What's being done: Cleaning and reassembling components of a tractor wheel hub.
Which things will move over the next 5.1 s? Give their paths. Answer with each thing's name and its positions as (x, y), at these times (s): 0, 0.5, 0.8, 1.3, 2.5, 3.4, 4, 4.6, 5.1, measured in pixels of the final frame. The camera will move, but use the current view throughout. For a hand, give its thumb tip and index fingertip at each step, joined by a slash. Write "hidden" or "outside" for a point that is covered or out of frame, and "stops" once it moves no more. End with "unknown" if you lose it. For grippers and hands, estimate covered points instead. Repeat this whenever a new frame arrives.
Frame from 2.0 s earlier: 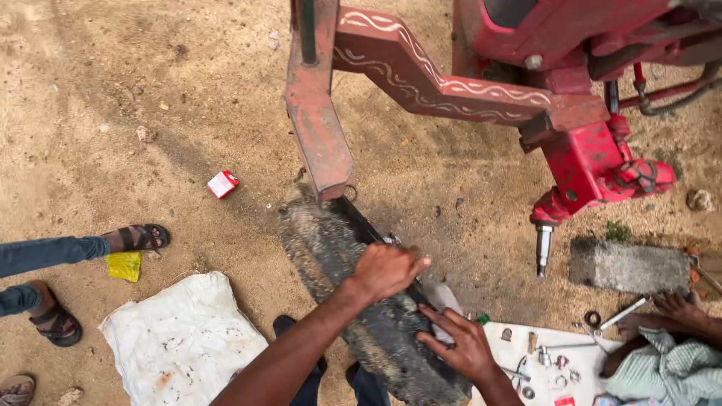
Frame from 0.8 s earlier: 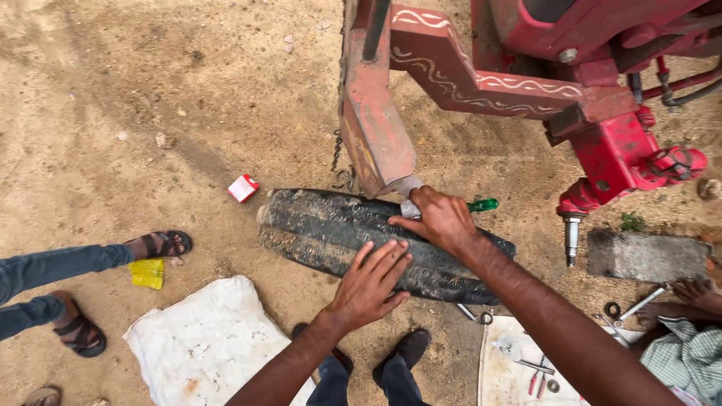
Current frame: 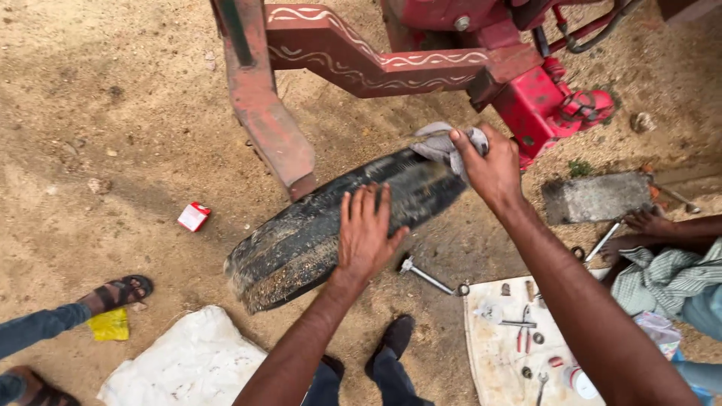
tractor wheel with black tire and red rim: (344, 226) (344, 209) stops
gray cloth rag: (449, 147) (471, 228) (479, 265) (419, 305) (405, 240) (415, 266) (395, 249) (395, 245) (390, 251)
screwdriver with green handle and yellow shaft: (472, 222) (508, 250) (502, 300) (459, 344) (428, 254) (384, 285) (371, 284) stops
left hand: (409, 227)/(384, 186) (416, 184)/(389, 151) (457, 240)/(442, 209) (416, 297)/(411, 291) (408, 252)/(412, 241) (388, 269)/(393, 262) (372, 269)/(378, 262) stops
right hand: (452, 135)/(472, 144) (489, 196)/(489, 215) (492, 228)/(478, 243) (442, 328)/(438, 326) (421, 258)/(422, 254) (428, 248)/(421, 246) (386, 252)/(383, 247) (389, 248)/(383, 240) (382, 250)/(377, 237)

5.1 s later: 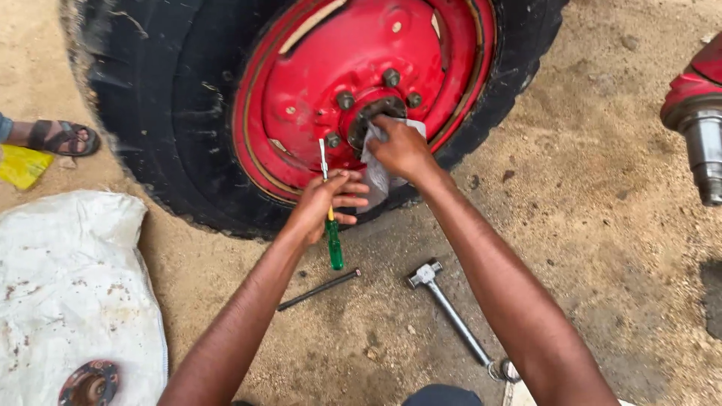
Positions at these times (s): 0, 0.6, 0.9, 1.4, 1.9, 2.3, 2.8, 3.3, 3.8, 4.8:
gray cloth rag: (386, 164) (386, 166) (402, 211) (367, 185) (361, 182) (363, 187) (380, 187) (367, 182) (365, 183) (381, 180)
screwdriver with green handle and yellow shaft: (329, 209) (344, 215) (381, 248) (446, 175) (418, 125) (391, 156) (436, 218) (409, 157) (409, 156) (399, 190)
left hand: (344, 174)/(360, 177) (358, 175)/(368, 175) (383, 216)/(393, 217) (347, 155)/(351, 156) (351, 145)/(347, 156) (352, 153)/(345, 167) (357, 165)/(361, 165) (365, 154)/(370, 158) (363, 154)/(370, 160) (378, 161)/(383, 164)
right hand: (371, 142)/(371, 124) (380, 147)/(378, 139) (397, 263)/(415, 222) (468, 197)/(461, 185) (429, 122)/(429, 127) (399, 172)/(395, 160) (448, 238)/(442, 227) (436, 186)/(413, 155) (438, 191)/(413, 155) (397, 195)/(387, 166)

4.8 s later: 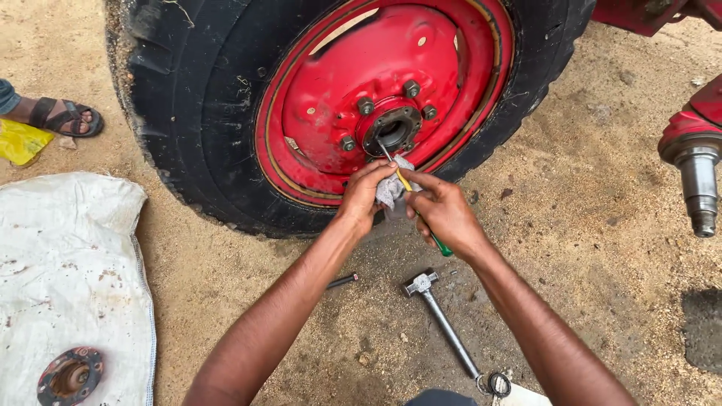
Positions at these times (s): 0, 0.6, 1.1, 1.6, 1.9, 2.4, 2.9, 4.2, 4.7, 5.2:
gray cloth rag: (393, 185) (385, 176) (388, 194) (381, 197) (350, 185) (346, 168) (328, 167) (320, 169) (326, 169) (327, 171)
screwdriver with green handle and yellow shaft: (412, 195) (413, 184) (421, 206) (414, 252) (416, 217) (414, 169) (418, 163) (414, 148) (408, 166) (422, 145)
left hand: (391, 166)/(396, 169) (396, 141)/(402, 151) (395, 165)/(404, 171) (386, 190)/(389, 180) (352, 154)/(351, 147) (370, 124)/(370, 107) (368, 127)/(369, 113) stops
right hand: (410, 199)/(401, 171) (409, 172)/(403, 157) (413, 202)/(414, 184) (415, 260)/(409, 237) (414, 215)/(407, 194) (398, 159)/(397, 136) (397, 151)/(390, 135) (409, 177)/(398, 157) (392, 187)/(399, 165) (411, 169)/(413, 145)

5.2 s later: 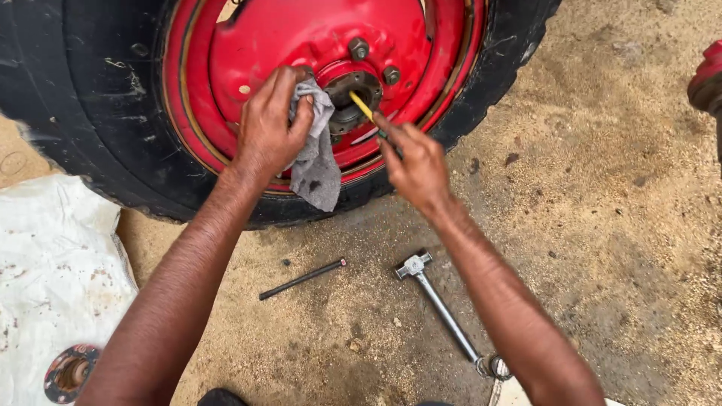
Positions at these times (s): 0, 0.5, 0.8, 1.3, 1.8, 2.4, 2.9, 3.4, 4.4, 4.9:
tractor wheel with black tire and red rim: (291, 51) (291, 51) (291, 51) (291, 51) (291, 51) (358, 9) (446, 73) (297, 118) (385, 22) outside
gray cloth rag: (315, 147) (313, 145) (315, 143) (330, 144) (353, 290) stops
screwdriver with green handle and yellow shaft: (370, 116) (367, 114) (373, 112) (415, 152) (423, 292) stops
left hand: (306, 99)/(302, 76) (304, 94)/(301, 71) (302, 91)/(301, 66) (311, 120)/(317, 109) (394, 276)/(399, 249) outside outside outside outside outside
right hand: (381, 143)/(380, 113) (379, 134)/(380, 106) (376, 133)/(373, 107) (425, 181)/(429, 181) (424, 244)/(420, 228) (364, 40)/(356, 52) (430, 99)/(396, 109) outside/(411, 34) outside outside

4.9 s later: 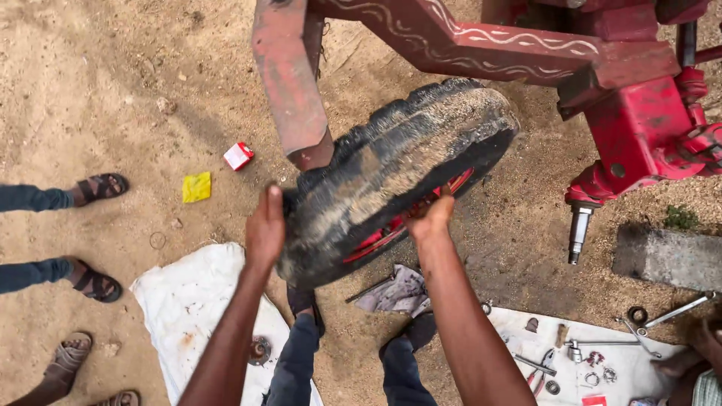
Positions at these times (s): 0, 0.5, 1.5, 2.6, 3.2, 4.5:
tractor wheel with black tire and red rim: (395, 183) (378, 163) (359, 215) stops
gray cloth rag: (396, 293) (396, 293) (390, 289) (390, 270) (382, 262) (382, 262)
screwdriver with green handle and yellow shaft: (440, 266) (440, 266) (435, 266) (397, 188) (402, 178) (412, 172)
left hand: (276, 188)/(273, 181) (263, 203)/(241, 185) (421, 305)/(422, 295) (401, 288)/(398, 276) (398, 276)/(397, 267) (380, 248)/(379, 240)
right hand: (447, 184)/(423, 182) (431, 185)/(420, 179) (438, 299)/(441, 289) (419, 270)/(407, 259) (408, 257)/(395, 250) (414, 253)/(408, 241)

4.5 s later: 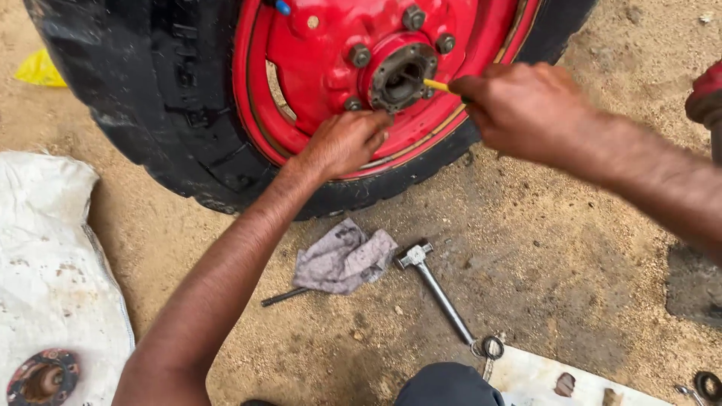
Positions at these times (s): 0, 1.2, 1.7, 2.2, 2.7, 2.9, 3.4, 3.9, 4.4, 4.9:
screwdriver with green handle and yellow shaft: (444, 87) (419, 75) (422, 81) (528, 175) (539, 180) (537, 189) (347, 183) (328, 189) (333, 196) (367, 194)
left hand: (385, 134)/(385, 125) (384, 127)/(387, 123) (383, 133)/(385, 125) (438, 82)/(417, 74) (439, 79)/(427, 85) (462, 93)/(424, 68) (353, 129)/(362, 138) (341, 143)/(350, 153) (350, 149)/(357, 158) (369, 141)/(383, 149)
right hand: (477, 105)/(460, 94) (450, 98)/(444, 86) (452, 125)/(432, 83) (523, 209)/(519, 179) (517, 208)/(513, 186) (504, 217)/(500, 204) (418, 95)/(413, 75) (422, 79)/(417, 68) (420, 77)/(415, 75) (432, 151)/(407, 149)

